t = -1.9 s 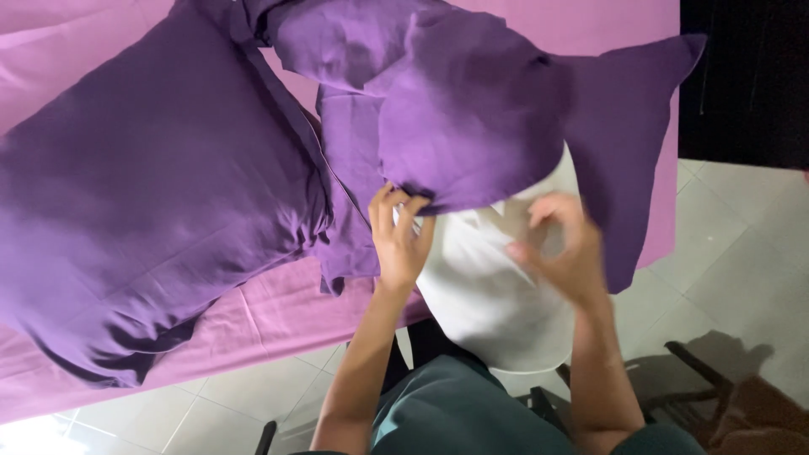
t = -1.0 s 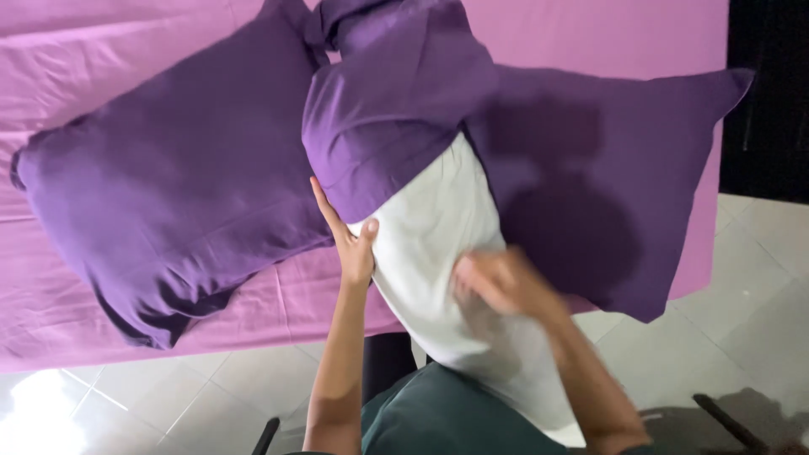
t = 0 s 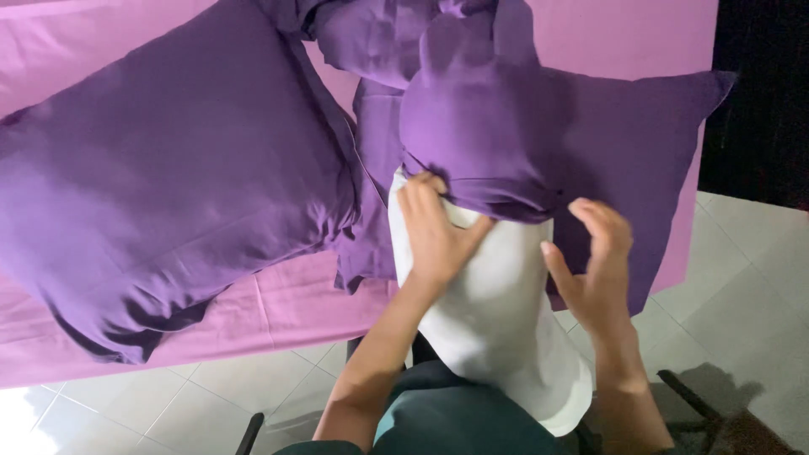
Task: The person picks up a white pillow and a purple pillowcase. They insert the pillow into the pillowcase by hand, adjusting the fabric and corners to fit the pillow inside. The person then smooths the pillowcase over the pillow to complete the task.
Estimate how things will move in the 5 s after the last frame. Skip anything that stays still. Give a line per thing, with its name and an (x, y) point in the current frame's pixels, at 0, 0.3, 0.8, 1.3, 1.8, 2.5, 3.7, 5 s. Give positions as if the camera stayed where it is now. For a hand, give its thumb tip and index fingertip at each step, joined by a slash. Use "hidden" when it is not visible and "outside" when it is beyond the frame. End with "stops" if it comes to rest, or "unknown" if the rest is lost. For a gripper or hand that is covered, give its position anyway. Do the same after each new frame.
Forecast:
long white bolster pillow: (483, 259) (525, 240) (519, 254) (515, 263) (527, 261) (517, 268) (519, 285) (510, 263)
purple pillowcase with drawstring: (461, 107) (523, 85) (514, 105) (508, 119) (529, 119) (454, 134) (496, 145) (278, 201)
left hand: (495, 212)/(449, 191) (501, 233)/(477, 187) (494, 189)/(468, 171) (477, 182)/(452, 177) (448, 179)/(464, 154) (429, 260)/(419, 240) (465, 235)/(475, 242) (313, 270)/(317, 265)
right hand: (545, 240)/(572, 207) (554, 190)/(557, 182) (564, 233)/(567, 233) (575, 244)/(578, 243) (423, 283)/(525, 243) (499, 263)/(521, 270) (541, 281)/(628, 227) (521, 305)/(536, 323)

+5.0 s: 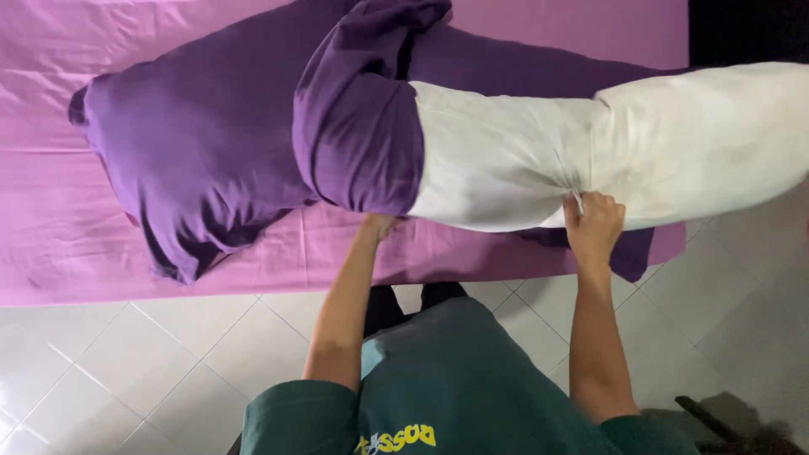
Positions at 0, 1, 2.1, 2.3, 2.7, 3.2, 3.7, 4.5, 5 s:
long white bolster pillow: (556, 154) (481, 105) (517, 142) (503, 144) (479, 107) (513, 95) (600, 84) (529, 18) (579, 109)
purple pillowcase with drawstring: (360, 120) (357, 106) (370, 121) (362, 119) (402, 60) (373, 69) (379, 92) (437, 206) (467, 198)
left hand: (380, 183)/(382, 182) (409, 141)/(389, 124) (376, 235)/(358, 231) (403, 213)/(379, 204) (418, 153)/(419, 161) (430, 130)/(399, 139) (424, 173)/(409, 174) (431, 186)/(444, 198) (434, 240)/(410, 240)
right hand: (566, 193)/(579, 209) (454, 144)/(482, 80) (433, 230)/(431, 178) (438, 189)/(438, 183) (470, 139)/(489, 138) (483, 163)/(500, 156) (623, 135)/(627, 171) (541, 95)/(537, 72) (523, 282)/(517, 271)

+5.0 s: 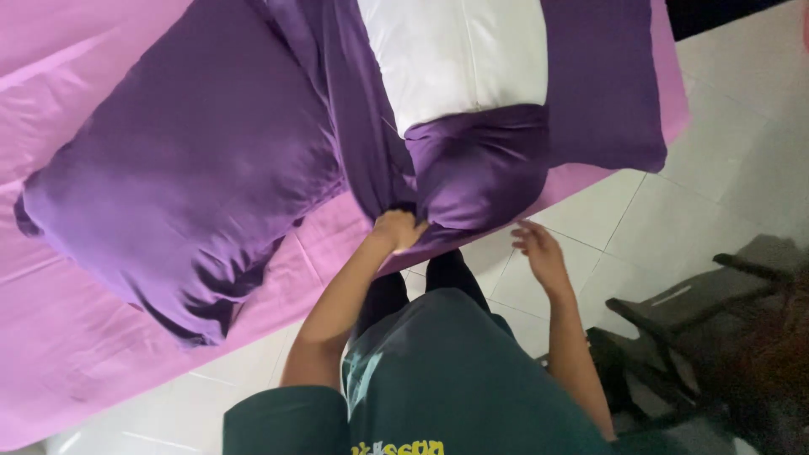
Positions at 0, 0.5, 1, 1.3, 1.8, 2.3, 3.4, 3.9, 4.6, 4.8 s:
long white bolster pillow: (461, 57) (439, 269) stops
purple pillowcase with drawstring: (442, 171) (477, 224) (470, 252) (479, 274) (495, 297) (470, 301) (463, 319) (457, 312) (451, 333) (449, 322)
left hand: (428, 224)/(408, 231) (440, 329)/(420, 318) (496, 356)/(482, 286) (480, 361)/(480, 332) (505, 376)/(503, 358) (424, 323)/(418, 291) (482, 401)/(462, 328) (452, 353)/(450, 342) (490, 411)/(482, 410) (463, 390)/(451, 346)
right hand: (527, 232)/(520, 222) (514, 291)/(520, 292) (475, 346)/(472, 319) (527, 375)/(556, 265) (515, 340)/(535, 310) (570, 344)/(568, 346) (572, 354)/(550, 341) (527, 386)/(511, 384) (512, 361)/(518, 359) (520, 378)/(529, 390)

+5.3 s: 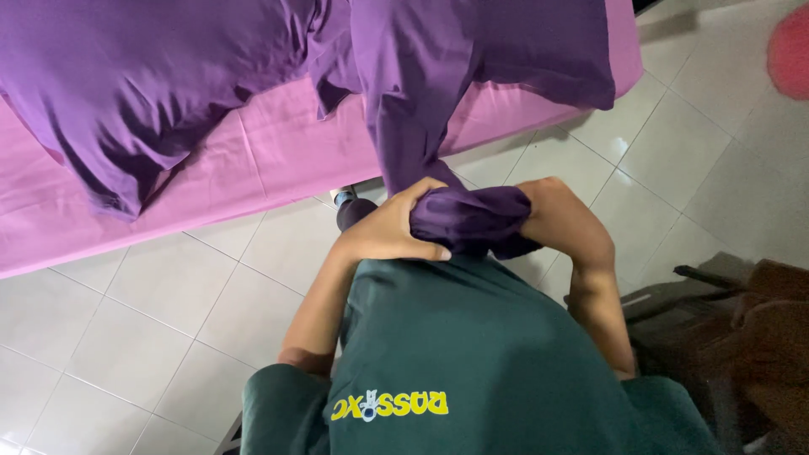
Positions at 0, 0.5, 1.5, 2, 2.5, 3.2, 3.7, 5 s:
long white bolster pillow: (415, 10) (415, 10) (415, 10) (415, 10) (415, 10) (415, 10) outside outside
purple pillowcase with drawstring: (423, 145) (435, 143) (425, 137) (435, 133) (445, 125) (468, 91) outside outside
left hand: (445, 252)/(452, 195) (440, 199)/(432, 157) (403, 170)/(392, 157) (412, 167)/(402, 154) (407, 130)/(402, 128) (435, 104)/(387, 70) (476, 20)/outside outside/(450, 13)
right hand: (509, 225)/(509, 217) (493, 209)/(498, 195) (468, 192)/(476, 192) (460, 182)/(474, 173) (482, 181)/(484, 171) (516, 115)/(529, 101) outside (473, 52)/outside

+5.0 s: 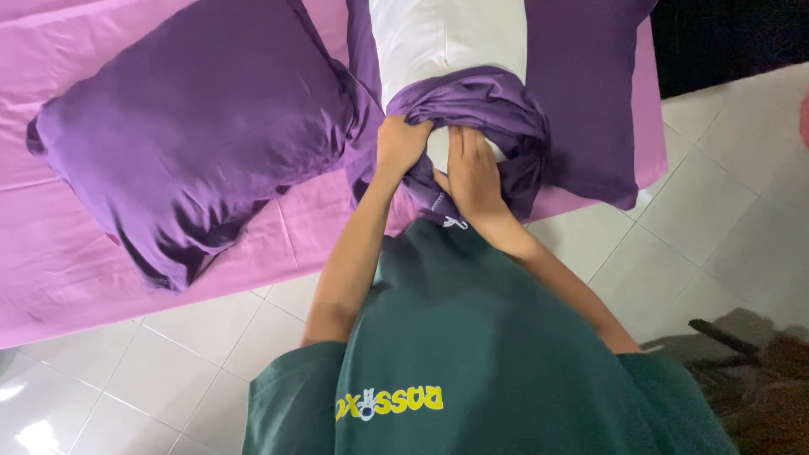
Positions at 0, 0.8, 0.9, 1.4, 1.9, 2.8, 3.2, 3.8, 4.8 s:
long white bolster pillow: (453, 44) (470, 59) (471, 59) (469, 73) (525, 46) (518, 81) (451, 81) (470, 66) (542, 40)
purple pillowcase with drawstring: (480, 120) (510, 142) (510, 143) (508, 166) (568, 130) (524, 194) (491, 189) (522, 178) (556, 143)
left hand: (430, 121)/(419, 127) (461, 125)/(434, 116) (488, 118)/(451, 103) (483, 43)/(442, 51) (471, 131)/(455, 104) (450, 32)/(448, 47) (492, 92)/(493, 57) outside/(469, 7) (495, 8)/(479, 9)
right hand: (437, 169)/(451, 123) (497, 171)/(516, 186) (494, 179)/(509, 191) (565, 214)/(559, 223) (592, 179)/(583, 170) (541, 228)/(551, 233) (450, 237)/(456, 238) (519, 269)/(529, 293) (619, 201)/(613, 191)

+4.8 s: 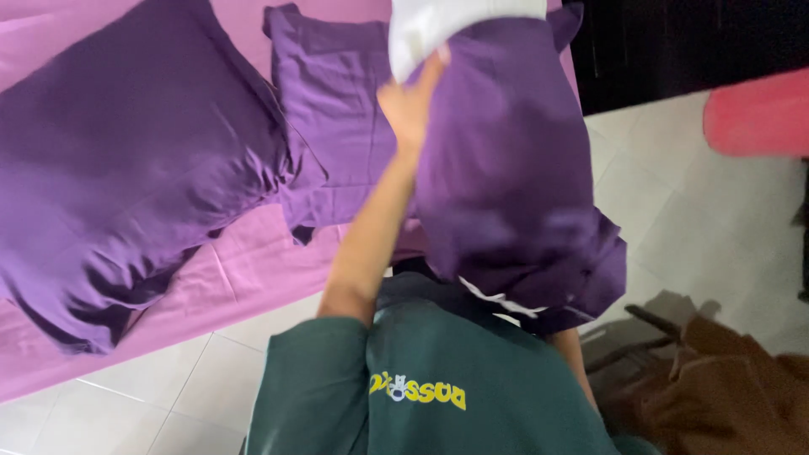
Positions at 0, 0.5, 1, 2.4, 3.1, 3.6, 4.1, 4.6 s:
long white bolster pillow: (487, 76) (498, 74) (484, 63) (504, 63) (512, 64) (441, 87) (425, 92) (447, 102)
purple pillowcase with drawstring: (512, 177) (494, 170) (499, 151) (507, 118) (504, 121) (406, 159) (393, 160) (465, 176)
left hand: (441, 60)/(426, 59) outside/(430, 3) (406, 52)/(415, 71) (400, 117)/(420, 129) (378, 120)/(369, 146) (370, 242)/(363, 235) (344, 221)/(341, 211) (413, 266)/(393, 274)
right hand: (575, 225)/(569, 215) (592, 264)/(589, 269) (534, 227)/(534, 253) (521, 192)/(528, 186) (488, 237)/(504, 214) (430, 305)/(416, 284) (409, 85)/(417, 91) (522, 49)/(523, 71)

